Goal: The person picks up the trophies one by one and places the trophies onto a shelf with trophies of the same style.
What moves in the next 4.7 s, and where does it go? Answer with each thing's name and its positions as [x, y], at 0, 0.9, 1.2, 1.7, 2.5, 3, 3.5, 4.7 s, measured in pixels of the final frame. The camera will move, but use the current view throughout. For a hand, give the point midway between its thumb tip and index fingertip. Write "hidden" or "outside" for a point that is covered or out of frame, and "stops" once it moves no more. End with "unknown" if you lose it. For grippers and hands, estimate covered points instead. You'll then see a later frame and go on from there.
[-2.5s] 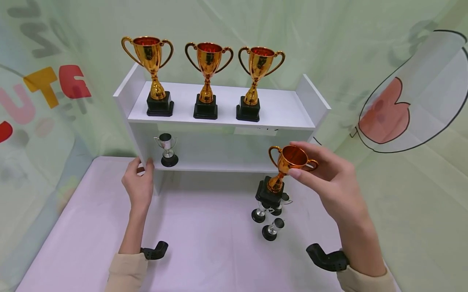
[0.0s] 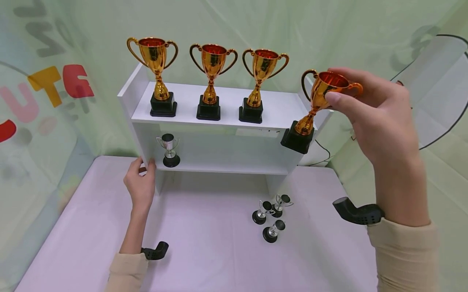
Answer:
gold trophy with black base: [314, 110] [304, 89] [298, 87] stops
right hand: [341, 86] [325, 64] [318, 62] [317, 62] [327, 67] [343, 78] [354, 101] [325, 171]

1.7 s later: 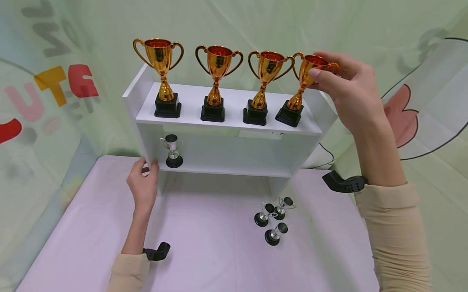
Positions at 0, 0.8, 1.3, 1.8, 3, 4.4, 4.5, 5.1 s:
right hand: [323, 64] [333, 69] [349, 81] [361, 104] [329, 174] [299, 218] [297, 220] [291, 226]

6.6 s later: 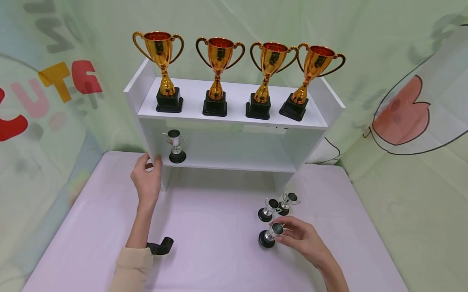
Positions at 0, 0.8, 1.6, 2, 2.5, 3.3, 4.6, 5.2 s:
small silver trophy: [271, 235] [256, 231] [242, 221] [238, 216] [232, 201] [222, 177] [206, 148] [204, 149]
right hand: [286, 230] [269, 226] [256, 215] [250, 210] [244, 195] [235, 170] [218, 138] [214, 139]

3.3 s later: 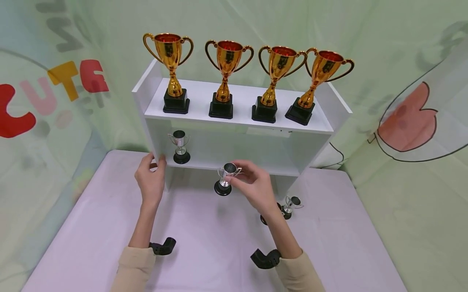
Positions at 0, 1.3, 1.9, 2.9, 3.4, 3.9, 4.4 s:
small silver trophy: [226, 179] [210, 149] stops
right hand: [239, 172] [223, 140] [219, 141] [230, 148] [239, 155] [249, 166] [261, 175]

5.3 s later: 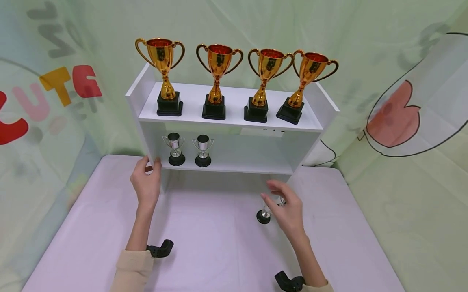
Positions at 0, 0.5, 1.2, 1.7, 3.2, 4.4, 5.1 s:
small silver trophy: [265, 213] [265, 213] [267, 212] [267, 212] [260, 209] [246, 193] [239, 172]
right hand: [275, 190] [278, 198] [276, 204] [279, 207] [273, 203] [258, 187] [252, 165]

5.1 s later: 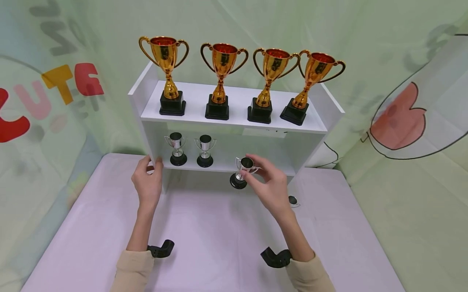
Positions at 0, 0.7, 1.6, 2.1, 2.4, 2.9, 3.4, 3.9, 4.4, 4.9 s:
small silver trophy: [242, 174] [236, 158] [230, 154] stops
right hand: [255, 166] [246, 148] [241, 144] [245, 146] [249, 149] [255, 157] [264, 165] [278, 177] [292, 187] [300, 196]

